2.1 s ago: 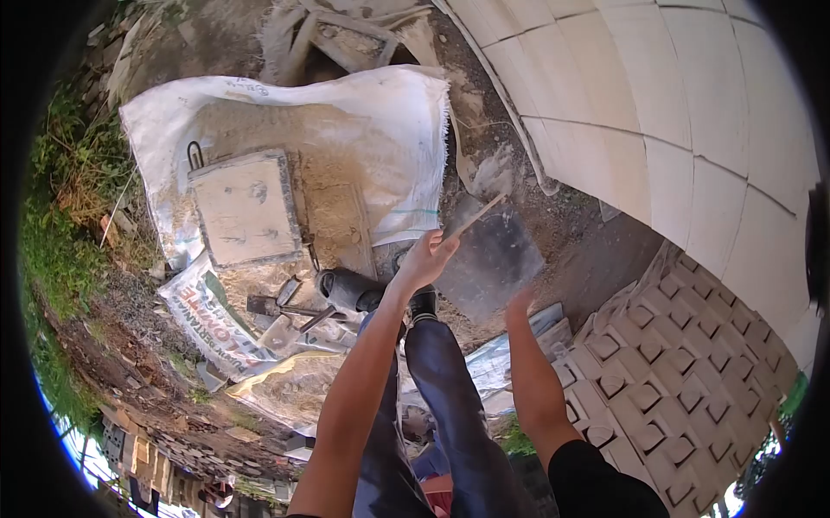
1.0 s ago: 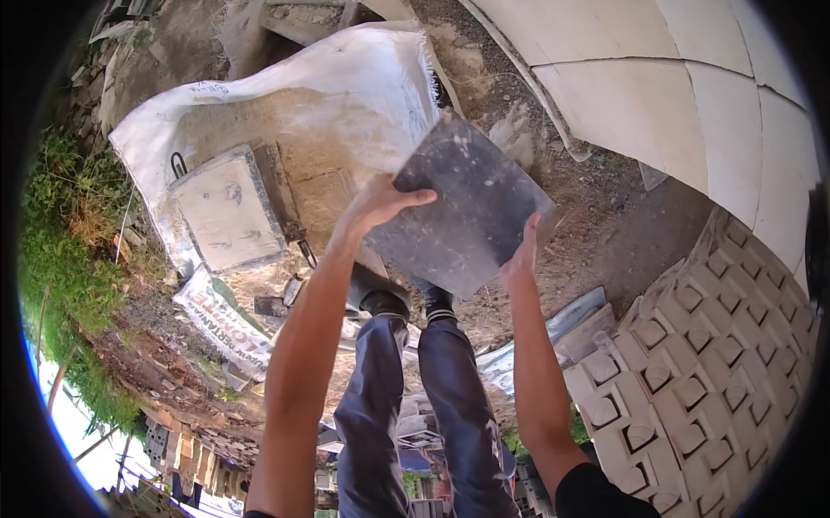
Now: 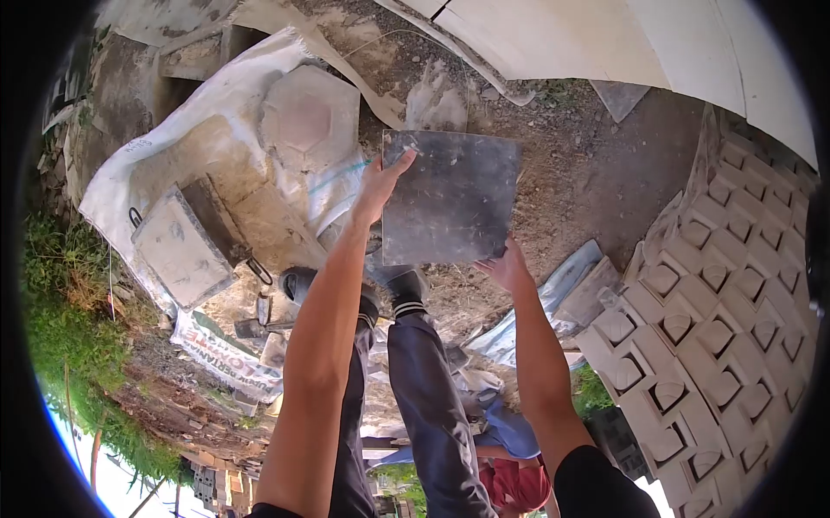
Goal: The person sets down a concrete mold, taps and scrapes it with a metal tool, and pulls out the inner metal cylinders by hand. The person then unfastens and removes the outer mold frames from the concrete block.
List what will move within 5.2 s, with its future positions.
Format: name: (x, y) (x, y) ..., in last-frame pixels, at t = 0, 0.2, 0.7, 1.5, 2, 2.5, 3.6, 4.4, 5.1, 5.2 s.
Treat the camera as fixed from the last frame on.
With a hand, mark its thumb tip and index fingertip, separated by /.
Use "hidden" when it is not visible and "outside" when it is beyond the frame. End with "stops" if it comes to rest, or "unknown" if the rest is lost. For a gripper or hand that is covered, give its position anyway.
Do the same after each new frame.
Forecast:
dark square tile: (449, 197) (448, 195) (439, 192) (288, 110) (288, 114) (288, 114) hidden (286, 111) (207, 336) (200, 351)
hollow square concrete block: hidden hidden hidden (454, 193) (464, 184) (435, 228) (199, 303) stops
left hand: (414, 153)/(401, 155) (408, 134)/(408, 135) (406, 134)/(389, 135) (240, 157)/(236, 171) (417, 191)/(387, 169) (377, 266)/(367, 262) (201, 354)/(213, 350) (287, 188)/(289, 189) (252, 377)/(253, 370) (246, 381)/(248, 376)
right hand: (512, 235)/(492, 241) (497, 224)/(478, 232) (496, 214)/(478, 216) (475, 225)/(491, 212) (481, 221)/(496, 203) (463, 246)/(478, 219) (175, 324)/(171, 312) (358, 100)/(372, 74) (206, 318)/(209, 294) (190, 340)/(190, 325)

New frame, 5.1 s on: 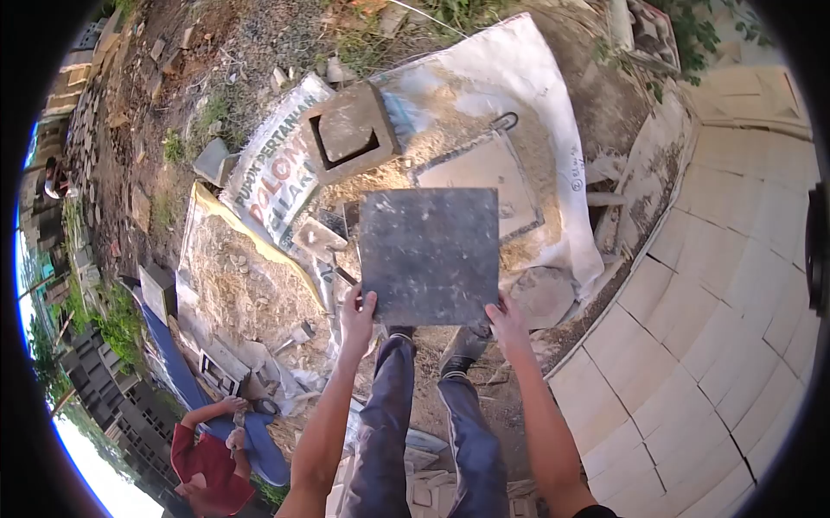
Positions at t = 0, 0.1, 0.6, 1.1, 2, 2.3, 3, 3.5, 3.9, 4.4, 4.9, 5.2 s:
dark square tile: (429, 256) (382, 211) (345, 131) stops
square metal concrete mold: (486, 179) (486, 179) (486, 179) (486, 179) (475, 203) (475, 205) (467, 209) (464, 201) (463, 210) (468, 215) (466, 228) (439, 253)
left hand: (374, 294)/(368, 282) (337, 259)/(328, 248) (317, 177)/(301, 167) (316, 196)/(307, 203) (517, 138)/(481, 123) (513, 148)/(483, 126) (501, 151)/(475, 134) (403, 196)/(402, 206) (415, 229)/(423, 228) (410, 234)/(420, 228) (429, 258)/(435, 251) (413, 284)/(419, 276)
right hand: (487, 305)/(489, 290) (441, 251)/(442, 237) (388, 150)/(400, 140) (411, 157)/(415, 146) (536, 221)/(529, 224) (543, 223)/(527, 226) (519, 186)/(519, 196) (512, 180)/(518, 196) (513, 191)/(510, 199) (520, 204)/(508, 207) (521, 213)/(508, 215) (499, 230)/(488, 244)

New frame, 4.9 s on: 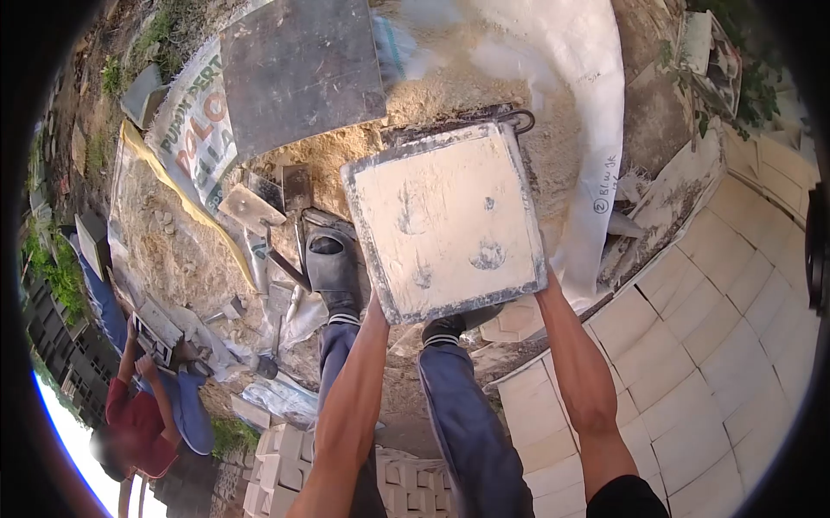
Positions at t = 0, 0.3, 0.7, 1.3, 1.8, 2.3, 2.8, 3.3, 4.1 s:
square metal concrete mold: (445, 221) (397, 259) (313, 225) (274, 201) (278, 201) (213, 190) (186, 131) (213, 86) (231, 62)
left hand: (390, 258)/(399, 245) (365, 299)/(373, 283) (290, 270)/(301, 255) (253, 237)/(267, 224) (157, 309)/(170, 287) (134, 246)/(164, 244) (113, 174)/(155, 191) (205, 181)/(189, 168) (188, 110)/(179, 105)
right hand: (525, 225)/(507, 222) (494, 246)/(473, 258) (427, 221)/(404, 242) (377, 231)/(376, 266) (386, 257)/(391, 268) (378, 209)/(358, 223) (310, 181)/(332, 123) (279, 131)/(332, 65) (295, 46)/(364, 1)

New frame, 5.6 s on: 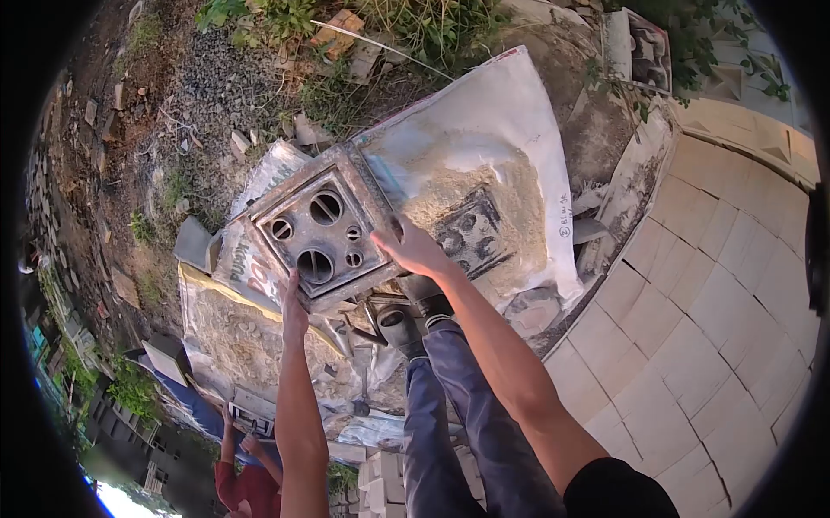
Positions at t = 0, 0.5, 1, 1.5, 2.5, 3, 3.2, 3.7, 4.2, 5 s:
metal scraper with pipe handle: hidden (357, 319) (362, 299) (396, 344) (474, 334) (449, 332) (440, 336) (443, 312) (458, 304) (451, 337)
left hand: (289, 270)/(295, 259) (319, 298)/(322, 300) (371, 310)/(364, 306) (393, 349)/(386, 342) (363, 248)/(331, 226) unknown
right hand: (371, 234)/(397, 217) (392, 271)/(403, 254) (416, 326)/(416, 326) (401, 347)/(393, 336) (475, 325)/(478, 313) (448, 325)/(460, 319) (443, 327)/(452, 319) (442, 315)/(452, 302) (456, 304)/(462, 293) (410, 267)/(413, 249)

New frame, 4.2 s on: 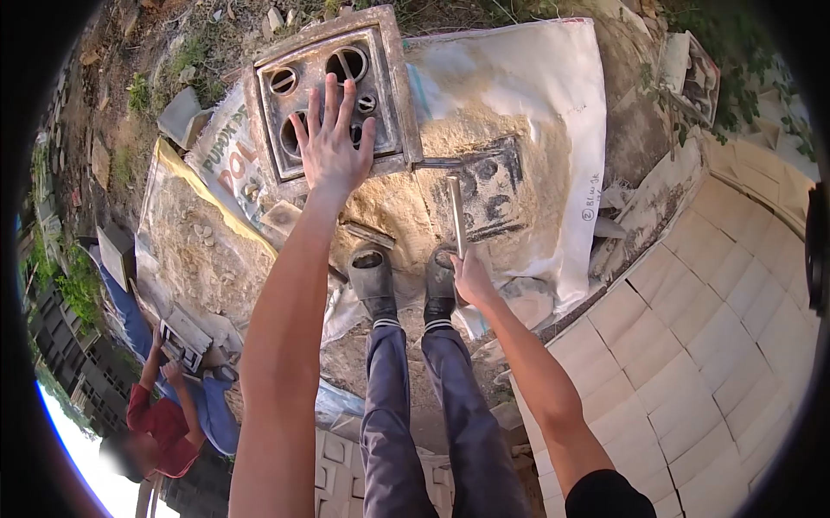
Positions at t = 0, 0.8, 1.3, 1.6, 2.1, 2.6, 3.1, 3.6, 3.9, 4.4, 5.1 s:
metal scraper with pipe handle: (460, 243) (472, 234) (472, 234) (472, 234) (472, 234) (472, 234) (472, 234) (472, 234) (486, 204) (511, 227) outside
right hand: (451, 255)/(461, 246) (416, 178)/(424, 165) (426, 184)/(437, 165) (435, 175)/(438, 162) (432, 165)/(436, 151) (435, 166)/(431, 163) (450, 162)/(453, 155) (492, 162)/(498, 161) (481, 210)/(492, 199) (504, 230)/(526, 209) (394, 21)/(421, 29)

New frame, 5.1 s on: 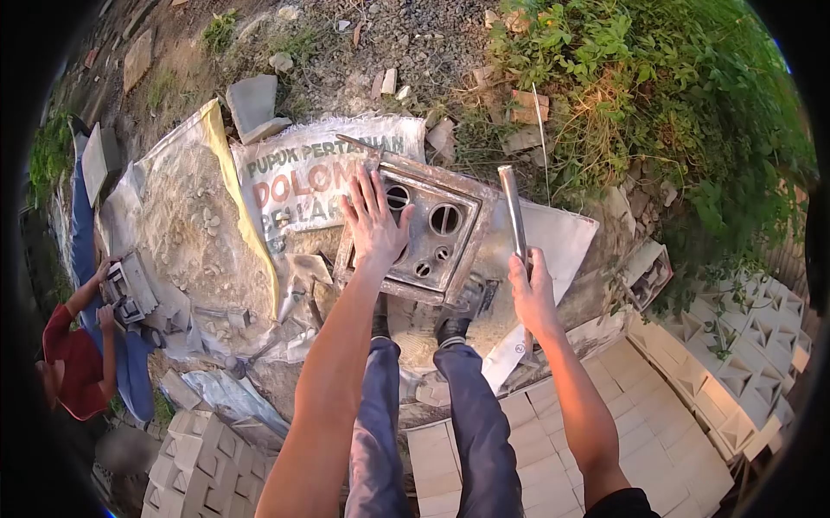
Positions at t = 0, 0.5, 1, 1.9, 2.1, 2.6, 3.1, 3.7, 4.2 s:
metal scraper with pipe handle: (521, 253) (550, 242) (529, 311) (493, 353) stops
right hand: (512, 258)/(519, 266) (508, 253)/(507, 270) (498, 299)/(509, 291) (466, 312)/(477, 297) (451, 298)/(456, 284) (446, 297)/(451, 291) (441, 323)/(451, 318) (442, 317)/(444, 315) (448, 300)/(451, 296)

